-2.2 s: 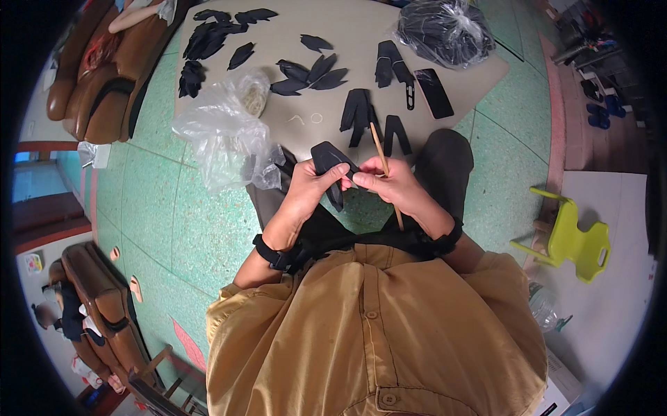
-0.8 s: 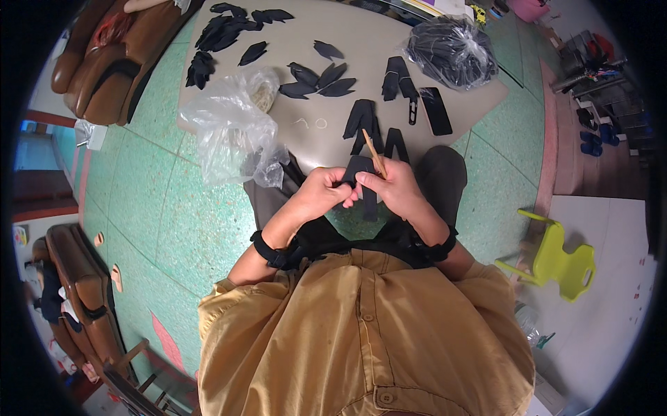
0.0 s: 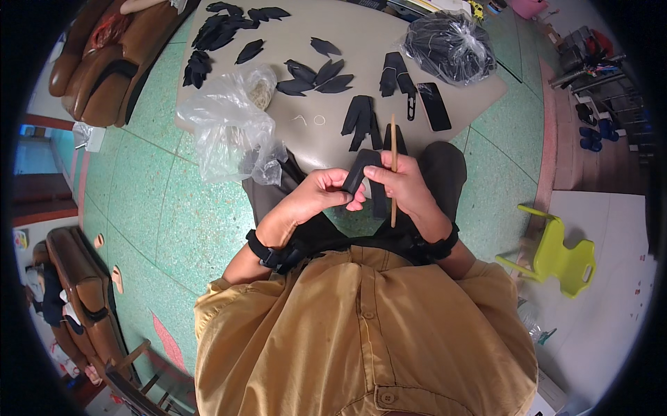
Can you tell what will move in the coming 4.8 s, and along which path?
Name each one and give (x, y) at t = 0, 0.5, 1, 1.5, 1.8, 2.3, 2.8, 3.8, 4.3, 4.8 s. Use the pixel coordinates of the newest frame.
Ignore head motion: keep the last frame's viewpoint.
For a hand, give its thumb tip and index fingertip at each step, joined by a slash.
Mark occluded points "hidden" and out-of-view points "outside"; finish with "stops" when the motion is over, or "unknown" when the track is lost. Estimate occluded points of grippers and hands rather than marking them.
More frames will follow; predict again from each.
black V-shaped fabric piece: (367, 170) (372, 157) (372, 159) (374, 155) (375, 155) (377, 153) (381, 150) (368, 151) (354, 160) (350, 148)
left hand: (350, 198)/(363, 189) (354, 171)/(356, 161) (359, 164)/(355, 164) (357, 164)/(354, 163) (357, 163)/(350, 164) (356, 164)/(349, 166) (348, 166)/(343, 154) (343, 161)/(338, 153) (350, 166)/(344, 174) (344, 166)/(348, 171)
right hand: (368, 169)/(371, 174) (373, 159)/(373, 163) (367, 159)/(368, 166) (371, 153)/(371, 159) (374, 153)/(373, 159) (370, 157)/(368, 161) (375, 150)/(376, 156) (372, 144)/(375, 155) (359, 170)/(368, 182) (382, 152)/(371, 158)

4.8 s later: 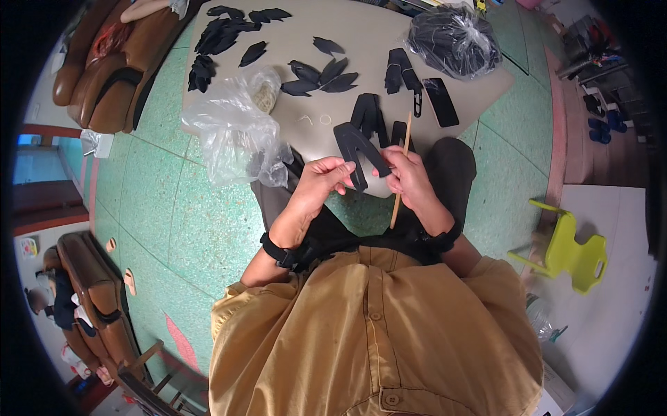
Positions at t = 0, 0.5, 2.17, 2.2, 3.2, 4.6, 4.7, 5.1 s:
wooden stick: (401, 171) (394, 173) (387, 178) (387, 178) (397, 172) (394, 173) stops
black V-shaped fabric piece: (355, 148) (367, 140) (357, 135) (356, 135) (351, 145) (361, 140) stops
left hand: (350, 166)/(354, 171) (356, 171)/(358, 169) (354, 148)/(349, 161) (355, 148)/(349, 161) (348, 136)/(356, 147) (360, 167)/(357, 165) stops
right hand: (389, 151)/(377, 157) (367, 170)/(370, 169) (359, 176)/(359, 175) (359, 176)/(359, 175) (376, 164)/(371, 168) (370, 166)/(369, 171) (371, 166)/(370, 170) (371, 168)/(374, 169)

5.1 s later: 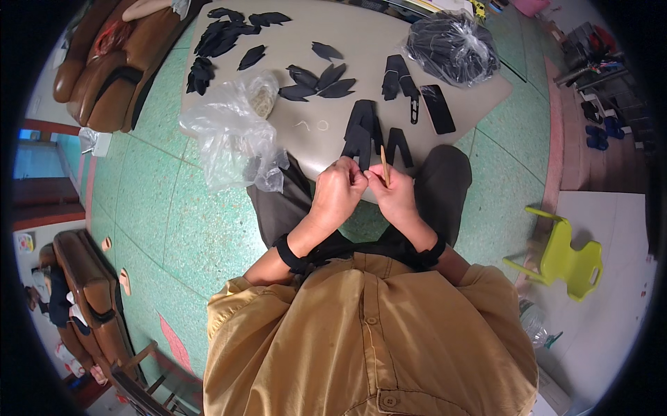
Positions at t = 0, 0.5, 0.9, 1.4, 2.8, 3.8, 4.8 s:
wooden stick: (387, 179) (389, 179) (386, 186) (382, 185) (427, 166) (406, 149) (409, 182)
black V-shaped fabric piece: (357, 145) (349, 160) (344, 154) (343, 154) (397, 140) stops
black V-shaped fabric piece: (364, 112) (364, 112) (364, 112) (364, 112) (364, 112) (389, 131) (375, 162)
black leaf-shaped fabric piece: (338, 88) (338, 88) (338, 88) (338, 88) (338, 88) (375, 148) hidden
left hand: (359, 173)/(352, 173) (349, 154)/(345, 155) (350, 150)/(351, 161) (349, 150)/(350, 160) (357, 133)/(357, 140) (384, 173)/(386, 160) (350, 143)/(357, 144)
right hand: (366, 174)/(370, 175) (365, 179)/(367, 178) (360, 181)/(360, 183) (356, 179)/(357, 184) (410, 152)/(411, 159) (391, 136)/(394, 139) (387, 163)/(396, 169)

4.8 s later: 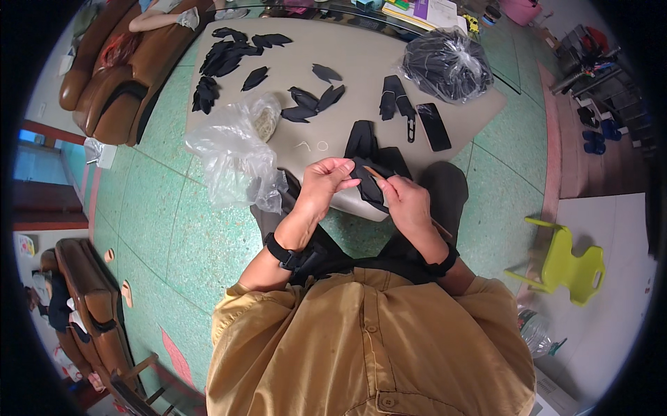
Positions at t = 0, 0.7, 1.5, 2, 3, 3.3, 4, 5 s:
wooden stick: (404, 199) (396, 205) (396, 176) (399, 187) (399, 193) (396, 210) (408, 225) (402, 205)
black V-shaped fabric piece: (371, 181) (370, 178) (368, 189) (362, 188) (368, 195) (364, 206) (366, 220) (360, 208)
left hand: (348, 163)/(354, 164) (344, 163)/(350, 165) (361, 173)/(365, 175) (352, 168)/(356, 172) (358, 176)/(362, 180) (348, 190)/(353, 188) (354, 207)/(356, 204) (350, 199)/(350, 193)
right hand: (383, 181)/(392, 186) (370, 191)/(380, 196) (376, 174)/(379, 177) (378, 184)/(383, 179) (385, 188)/(383, 182) (382, 206)/(381, 192) (386, 219)/(387, 212) (380, 204)/(387, 200)

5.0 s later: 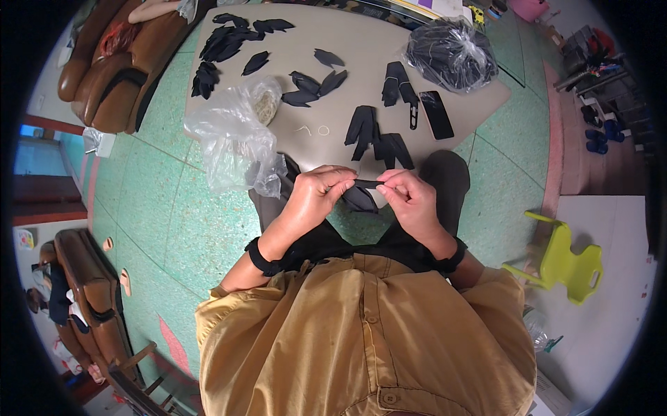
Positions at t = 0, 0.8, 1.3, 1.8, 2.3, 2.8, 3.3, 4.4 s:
wooden stick: (404, 190) (396, 190) (400, 193) (392, 199) (395, 168) (397, 175) (405, 177) (403, 178)
black V-shaped fabric piece: (362, 192) (355, 198) (351, 202) (359, 203) (366, 173) (368, 176) (373, 180) (370, 184)
left hand: (351, 183)/(351, 177) (357, 185)/(358, 180) (360, 188)/(360, 186) (356, 189)/(338, 189) (356, 170)/(358, 162) (352, 171)/(356, 167) (359, 179)/(366, 170) (359, 178)/(358, 173)
right hand: (382, 189)/(389, 185) (375, 188)/(380, 183) (376, 189)/(381, 189) (377, 197)/(384, 200) (373, 168)/(384, 168) (378, 160)/(376, 165) (387, 165)/(381, 166) (381, 169)/(377, 167)

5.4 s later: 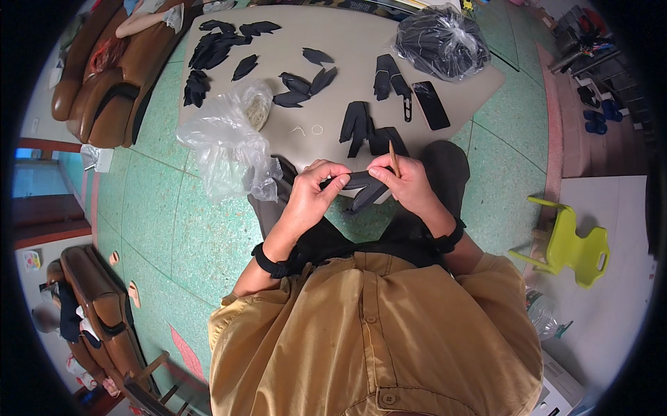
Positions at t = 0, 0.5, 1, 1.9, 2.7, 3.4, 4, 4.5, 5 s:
wooden stick: (396, 170) (402, 181) (394, 186) (405, 170) (391, 172) (387, 170) (377, 190) (390, 177) (391, 177)
black V-shaped fabric piece: (366, 187) (367, 193) (367, 193) (370, 187) (358, 172) (340, 164) (339, 174) (351, 170) (358, 169)
left hand: (346, 180)/(346, 173) (355, 181)/(353, 170) (359, 181)/(353, 174) (342, 184)/(347, 179) (346, 164)/(349, 182) (334, 166)/(346, 161) (337, 173)/(340, 170) (348, 176)/(343, 164) (353, 179)/(348, 177)
right hand: (373, 172)/(374, 169) (384, 187)/(386, 180) (374, 185)/(375, 183) (380, 172)/(381, 176) (369, 161)/(365, 163) (356, 173)/(359, 167) (361, 180)/(356, 162) (360, 173)/(363, 171) (362, 175)/(367, 174)

